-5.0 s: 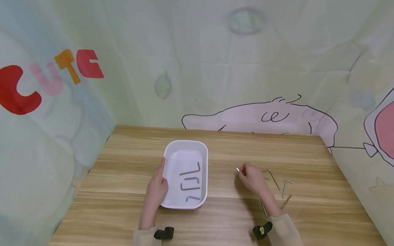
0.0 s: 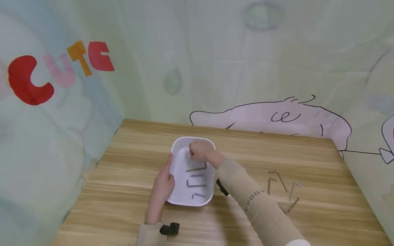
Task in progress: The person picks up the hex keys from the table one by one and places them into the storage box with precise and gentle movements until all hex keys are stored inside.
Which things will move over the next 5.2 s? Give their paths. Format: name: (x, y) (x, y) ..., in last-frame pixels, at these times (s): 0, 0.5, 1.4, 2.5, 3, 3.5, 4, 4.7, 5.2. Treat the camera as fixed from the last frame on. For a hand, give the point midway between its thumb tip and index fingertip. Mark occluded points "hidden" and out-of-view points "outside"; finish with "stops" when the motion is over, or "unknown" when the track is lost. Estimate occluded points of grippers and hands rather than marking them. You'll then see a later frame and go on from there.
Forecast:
right hand: (186, 155) (186, 156) (186, 153) (190, 156) (197, 160) (202, 165) (211, 174) (229, 185) (237, 193)

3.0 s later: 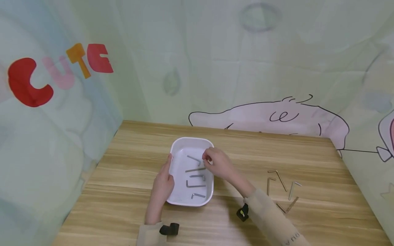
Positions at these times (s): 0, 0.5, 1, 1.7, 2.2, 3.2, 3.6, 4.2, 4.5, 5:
right hand: (197, 160) (202, 165) (210, 174) (228, 185) (236, 193) (254, 204) (259, 204) (261, 207) stops

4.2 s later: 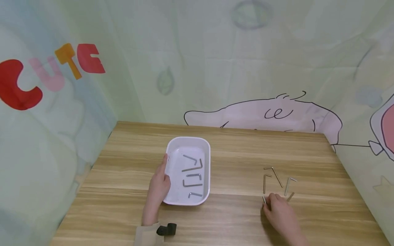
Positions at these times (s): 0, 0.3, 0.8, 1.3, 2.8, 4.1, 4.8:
silver hex key: (265, 202) (265, 202) (264, 202) (263, 202) (255, 192) (226, 187) (206, 177)
right hand: (258, 204) (258, 204) (258, 204) (259, 206) (248, 194) (220, 189) (203, 180)

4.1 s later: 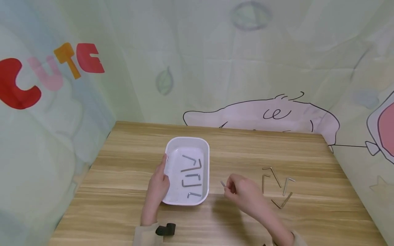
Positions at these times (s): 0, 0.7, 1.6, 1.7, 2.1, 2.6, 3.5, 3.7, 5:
silver hex key: (225, 187) (206, 177) (188, 178) (185, 178) (179, 180) (177, 181) (177, 184) (177, 185) (178, 188)
right hand: (219, 189) (202, 179) (183, 182) (181, 182) (175, 182) (172, 183) (173, 185) (173, 185) (175, 182)

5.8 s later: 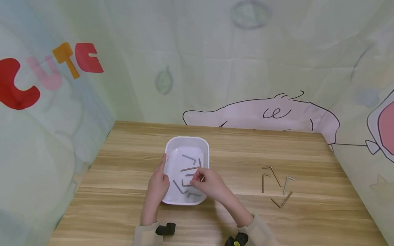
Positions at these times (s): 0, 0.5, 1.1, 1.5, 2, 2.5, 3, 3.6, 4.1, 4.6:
right hand: (185, 181) (198, 181) (213, 183) (229, 183) (245, 185) (259, 187) (272, 191) (278, 195) (275, 199) (275, 199)

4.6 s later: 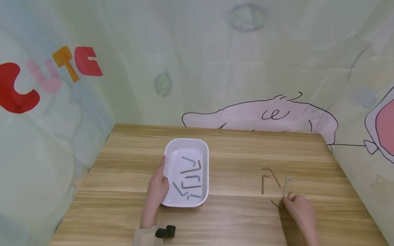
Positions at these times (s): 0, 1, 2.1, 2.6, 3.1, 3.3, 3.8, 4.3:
large gold hex key: (285, 200) (287, 199) (274, 178) (259, 171) (244, 166) (237, 165) (224, 165) (209, 163)
right hand: (275, 200) (278, 199) (267, 180) (252, 172) (239, 168) (232, 167) (218, 167) (203, 164)

